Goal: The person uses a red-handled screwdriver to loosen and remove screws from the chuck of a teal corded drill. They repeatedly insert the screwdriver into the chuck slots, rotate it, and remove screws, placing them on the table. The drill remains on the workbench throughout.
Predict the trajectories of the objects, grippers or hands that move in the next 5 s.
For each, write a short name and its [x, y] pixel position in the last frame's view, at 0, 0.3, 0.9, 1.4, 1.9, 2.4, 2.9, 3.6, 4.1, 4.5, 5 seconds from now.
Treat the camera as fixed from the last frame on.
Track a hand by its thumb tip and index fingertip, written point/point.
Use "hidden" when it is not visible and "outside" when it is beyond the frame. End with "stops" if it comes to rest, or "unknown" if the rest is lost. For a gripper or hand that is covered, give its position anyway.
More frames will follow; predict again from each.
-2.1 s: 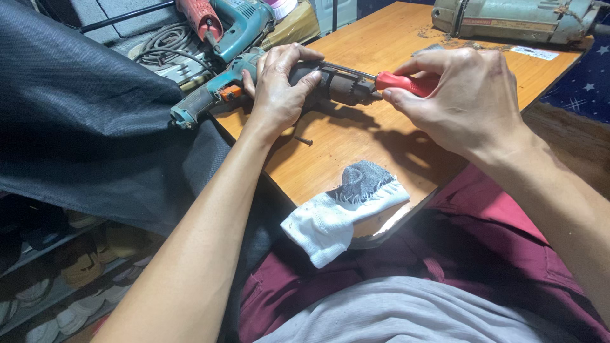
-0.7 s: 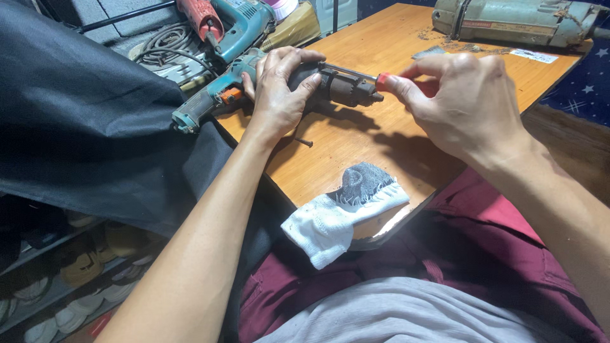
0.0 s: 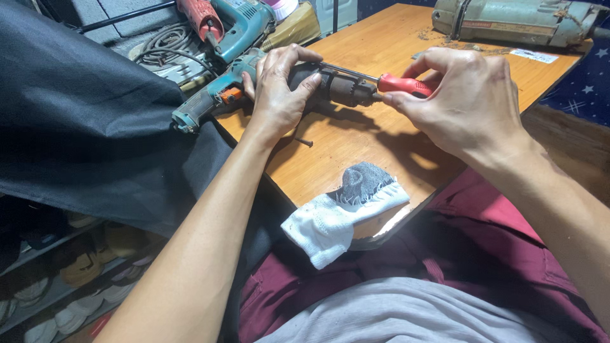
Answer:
right hand: [381, 94]/[400, 77] [386, 91]/[410, 92] [391, 86]/[402, 86] [392, 83]/[407, 88] [390, 92]/[404, 94] [393, 97]/[411, 82] [389, 84]/[404, 98] [394, 104]/[413, 79] [384, 96]/[399, 76] [388, 89]/[395, 86] [389, 105]/[399, 77]

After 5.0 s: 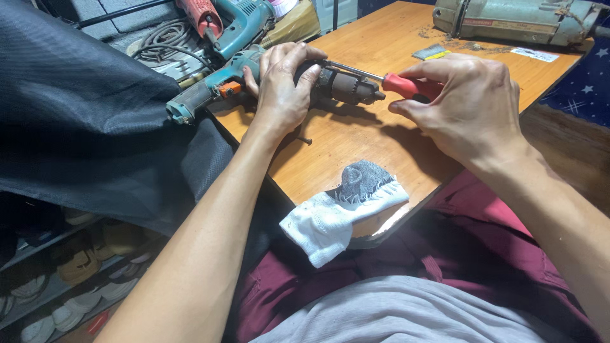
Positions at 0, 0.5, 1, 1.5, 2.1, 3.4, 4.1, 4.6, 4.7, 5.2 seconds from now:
left hand: [319, 71]/[323, 61] [319, 72]/[320, 63] [319, 72]/[319, 62] [317, 72]/[316, 41] [318, 70]/[323, 61] [317, 69]/[320, 60] [318, 68]/[319, 60] [317, 70]/[318, 42] [317, 69]/[315, 47] [319, 68]/[320, 59]
right hand: [389, 103]/[399, 76] [390, 95]/[406, 79] [393, 87]/[403, 82] [389, 106]/[406, 83] [408, 103]/[414, 70] [399, 103]/[407, 79] [399, 97]/[407, 72] [396, 97]/[411, 67] [394, 90]/[405, 71] [402, 100]/[410, 74]

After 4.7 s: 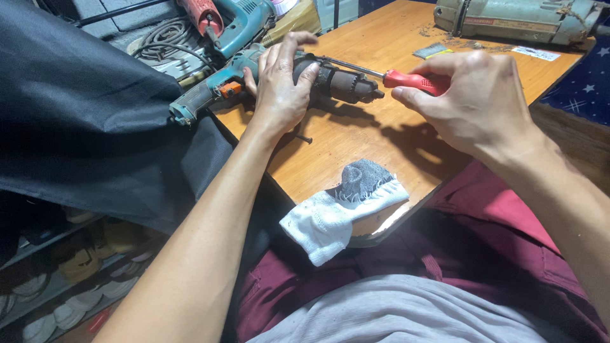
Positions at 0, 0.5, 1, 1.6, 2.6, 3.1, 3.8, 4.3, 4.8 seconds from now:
red-handled screwdriver: [395, 79] [395, 82] [396, 84] [396, 80] [395, 80] [405, 88] [411, 95] [415, 99] [415, 99]
left hand: [317, 68]/[314, 46] [319, 67]/[320, 58] [319, 67]/[319, 59] [319, 67]/[320, 54] [318, 66]/[323, 59] [319, 68]/[310, 51] [319, 71]/[313, 50] [319, 69]/[298, 47] [316, 77]/[301, 55]
right hand: [393, 89]/[404, 70] [401, 99]/[409, 73] [392, 98]/[402, 77] [394, 92]/[410, 82] [407, 95]/[407, 70] [401, 92]/[414, 90] [334, 55]/[347, 52] [327, 53]/[338, 55] [330, 57]/[340, 54]

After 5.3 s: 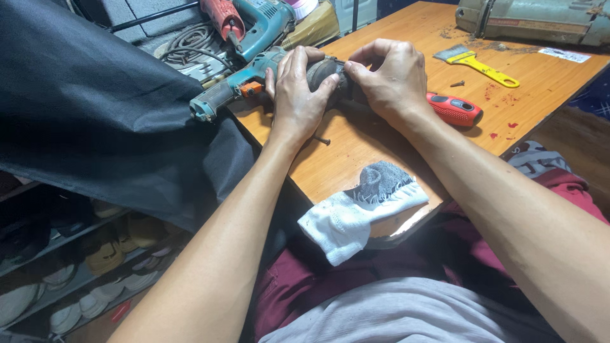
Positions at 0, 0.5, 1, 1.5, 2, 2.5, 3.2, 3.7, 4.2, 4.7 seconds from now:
long rusty screw: [340, 62] [341, 61] [342, 61] [341, 62] [342, 63] [341, 59] [343, 60] [352, 50] [334, 115] [331, 135]
left hand: [337, 78]/[320, 58] [337, 79]/[321, 59] [337, 79]/[321, 58] [326, 72]/[319, 56] [333, 69]/[316, 50] [326, 69]/[311, 55] stops
right hand: [349, 63]/[356, 62] [347, 64]/[355, 57] [348, 62]/[356, 59] [346, 63]/[355, 60] [348, 66]/[357, 61] [348, 57]/[359, 54] [348, 58]/[359, 60] [361, 44]/[369, 45] [346, 118]/[349, 116] [341, 133]/[346, 126]

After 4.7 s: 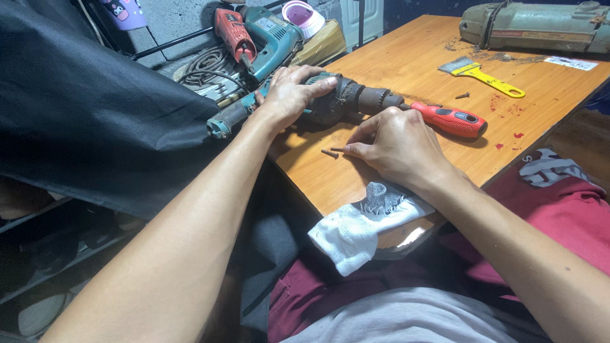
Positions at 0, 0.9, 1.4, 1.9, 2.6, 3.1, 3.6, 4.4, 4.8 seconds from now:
teal corded drill with rusty chuck: [310, 93] [308, 95] [307, 96] [307, 93] [308, 94] [308, 91] [313, 86] [326, 80] [324, 80]
left hand: [334, 84]/[322, 71] [332, 87]/[322, 72] [324, 86]/[294, 66] [302, 108]/[292, 115] [304, 100]/[275, 102] [303, 100]/[279, 101] [307, 91]/[287, 92] [328, 71]/[300, 67] [324, 68]/[297, 62]
right hand: [347, 148]/[352, 141] [394, 81]/[406, 69] [361, 111]/[390, 98] [357, 110]/[390, 102] [359, 119]/[383, 90] [349, 114]/[374, 99] [359, 106]/[374, 111] [361, 94]/[364, 114] [346, 124]/[378, 126]

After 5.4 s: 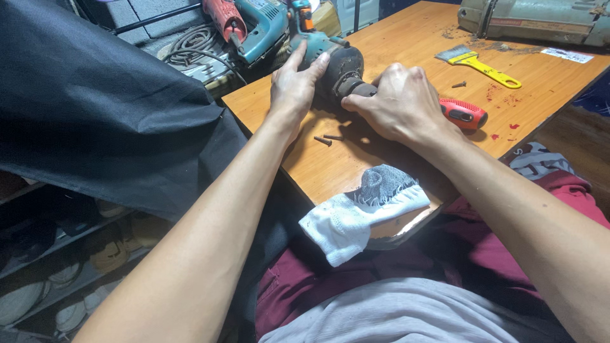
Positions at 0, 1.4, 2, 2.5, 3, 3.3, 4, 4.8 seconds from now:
teal corded drill with rusty chuck: [327, 58] [344, 55] [345, 59] [348, 59] [343, 56] stops
red-handled screwdriver: [446, 109] [446, 109] [421, 87] [434, 83] [437, 67] [438, 66] [422, 59] [403, 78]
left hand: [328, 55]/[306, 40] [344, 63]/[338, 42] [349, 69]/[340, 38] [360, 73]/[335, 49] [357, 67]/[330, 46] [354, 66]/[327, 46] [352, 66]/[326, 45] [344, 68]/[332, 40]
right hand: [348, 100]/[377, 106] [354, 81]/[382, 91] [416, 98]/[426, 79] [434, 82]/[440, 81] [435, 66]/[440, 63] [431, 85]/[441, 62] [416, 63]/[418, 57] [401, 74]/[409, 69]

